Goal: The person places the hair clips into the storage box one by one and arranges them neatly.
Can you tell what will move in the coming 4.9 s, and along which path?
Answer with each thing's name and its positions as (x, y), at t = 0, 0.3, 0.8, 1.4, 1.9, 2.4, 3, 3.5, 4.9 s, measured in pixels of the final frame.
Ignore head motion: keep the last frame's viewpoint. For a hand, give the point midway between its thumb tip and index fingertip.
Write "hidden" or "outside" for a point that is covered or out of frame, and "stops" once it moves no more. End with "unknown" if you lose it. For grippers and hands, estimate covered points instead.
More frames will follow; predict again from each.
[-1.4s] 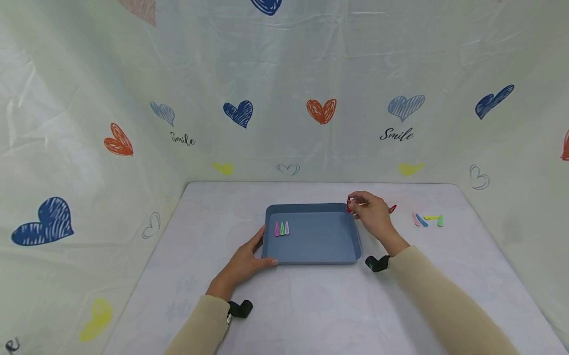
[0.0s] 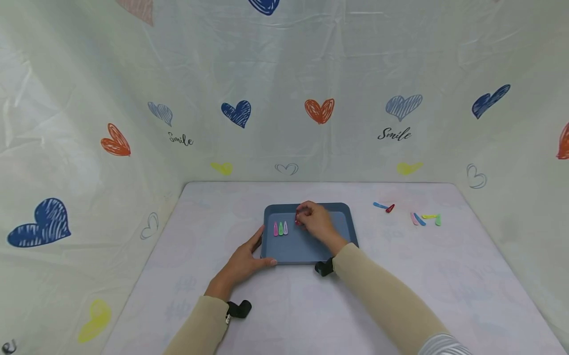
red hair clip: (297, 218) (293, 224) (291, 227) stops
right hand: (295, 215) (290, 220) (288, 225) (287, 226) (287, 224) (287, 221) (306, 207) (343, 197) (391, 206)

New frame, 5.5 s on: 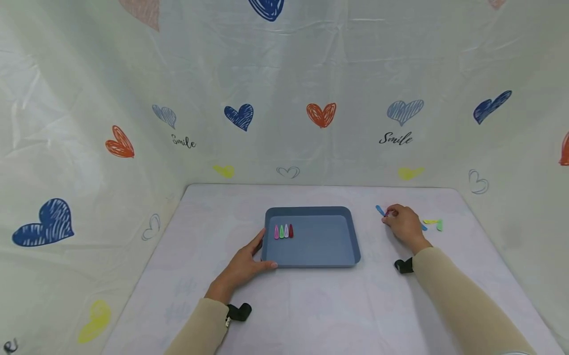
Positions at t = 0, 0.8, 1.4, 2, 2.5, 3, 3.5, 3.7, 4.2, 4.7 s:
red hair clip: (387, 214) (385, 219) (377, 212) (362, 208) (343, 205) (324, 208) (306, 217) (302, 221) (298, 228) (296, 230)
right hand: (386, 216) (386, 216) (379, 210) (363, 204) (342, 202) (323, 206) (304, 214) (300, 217) (295, 223) (294, 226)

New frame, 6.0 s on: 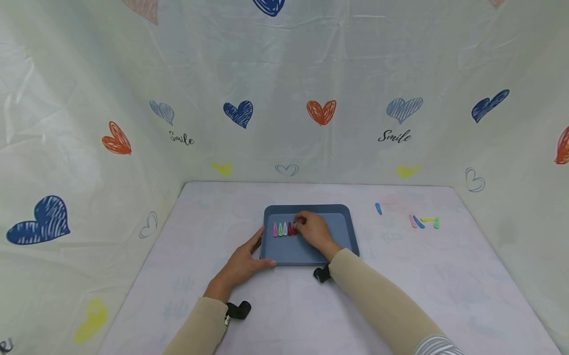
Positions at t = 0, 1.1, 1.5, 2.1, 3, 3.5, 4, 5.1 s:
right hand: (292, 223) (310, 208) (344, 195) (376, 196) (380, 205) (381, 208) (382, 208) (376, 211)

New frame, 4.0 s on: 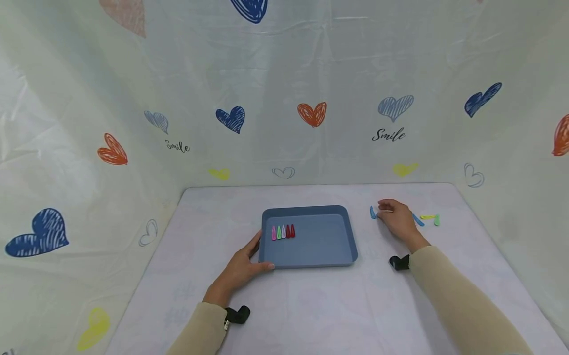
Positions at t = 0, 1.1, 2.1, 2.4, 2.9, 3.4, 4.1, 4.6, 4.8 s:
blue hair clip: (373, 212) (372, 212) (373, 211) (374, 210) (368, 207) (358, 207) (315, 212) (302, 221) (300, 224)
right hand: (380, 208) (375, 211) (374, 213) (375, 211) (370, 206) (358, 203) (315, 208) (301, 217) (299, 219)

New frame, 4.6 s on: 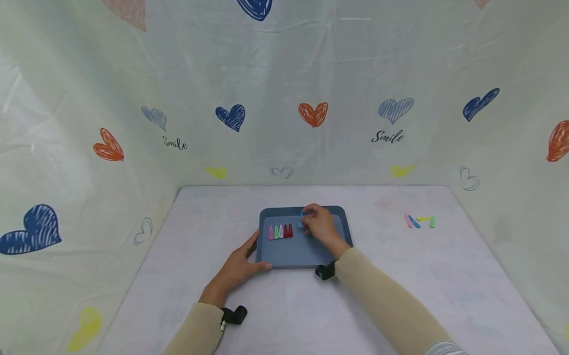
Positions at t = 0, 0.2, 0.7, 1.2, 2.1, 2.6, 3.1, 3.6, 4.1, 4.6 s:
blue hair clip: (300, 221) (298, 224) (296, 226) (296, 228) stops
right hand: (299, 217) (297, 219) (295, 223) (294, 227) (293, 228) (294, 223) (300, 218) (328, 209) (380, 205) (413, 210)

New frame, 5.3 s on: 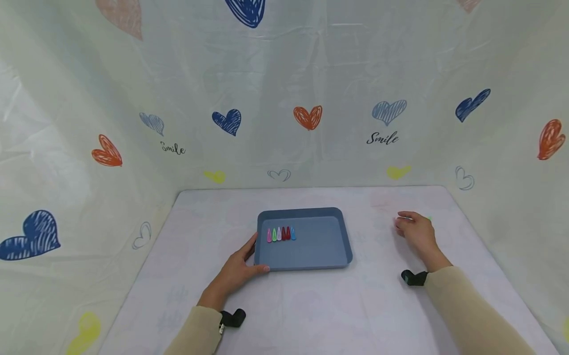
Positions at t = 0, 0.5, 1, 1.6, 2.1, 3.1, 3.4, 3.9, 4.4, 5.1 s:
light pink hair clip: (396, 223) (396, 223) (396, 223) (395, 221) (393, 221) (369, 219) (349, 215) (314, 217) (302, 225) (297, 230)
right hand: (399, 218) (402, 218) (398, 221) (397, 223) (395, 220) (369, 213) (349, 210) (313, 213) (300, 222) (295, 226)

